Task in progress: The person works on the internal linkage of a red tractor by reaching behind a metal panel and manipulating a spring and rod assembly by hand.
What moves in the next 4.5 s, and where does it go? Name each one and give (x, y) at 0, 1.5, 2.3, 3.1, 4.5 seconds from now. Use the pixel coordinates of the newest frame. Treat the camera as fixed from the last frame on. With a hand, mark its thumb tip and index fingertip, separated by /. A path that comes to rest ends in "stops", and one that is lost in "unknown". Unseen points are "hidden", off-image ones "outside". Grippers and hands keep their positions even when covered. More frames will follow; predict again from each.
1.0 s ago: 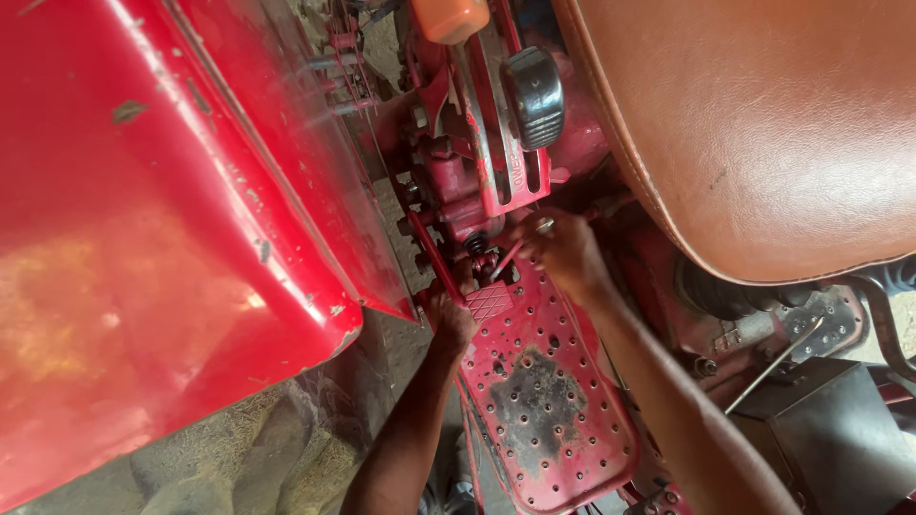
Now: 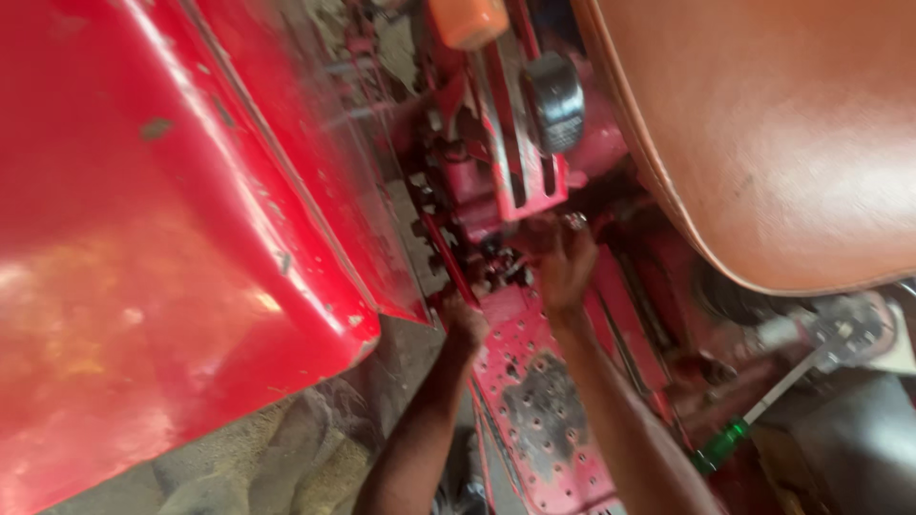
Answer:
slim metal wrench: (520, 263) (521, 259) hidden (533, 253) (540, 244)
right hand: (549, 222)/(541, 229) (534, 226)/(531, 228) (471, 263)/(472, 252) (561, 225)/(567, 226) (577, 215)/(583, 210)

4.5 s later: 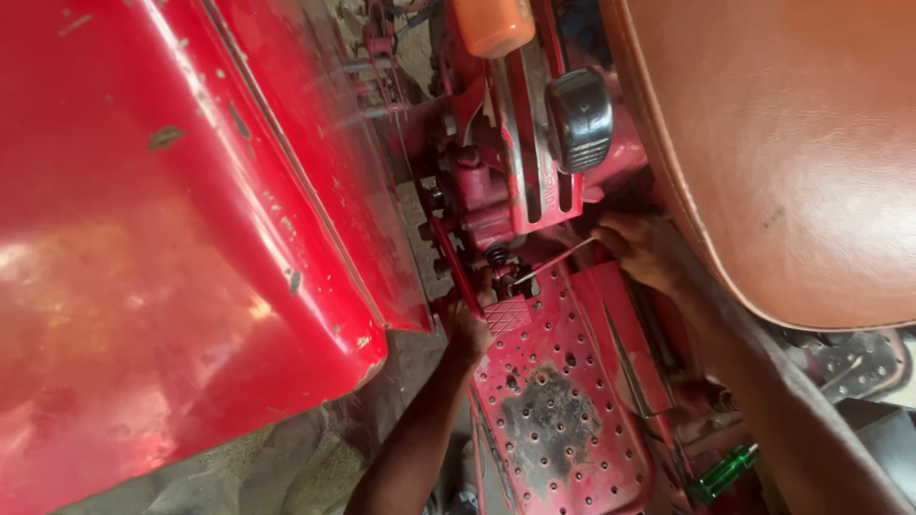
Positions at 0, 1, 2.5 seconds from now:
right hand: (594, 233)/(599, 229) (580, 242)/(585, 231) (518, 272)/(510, 257)

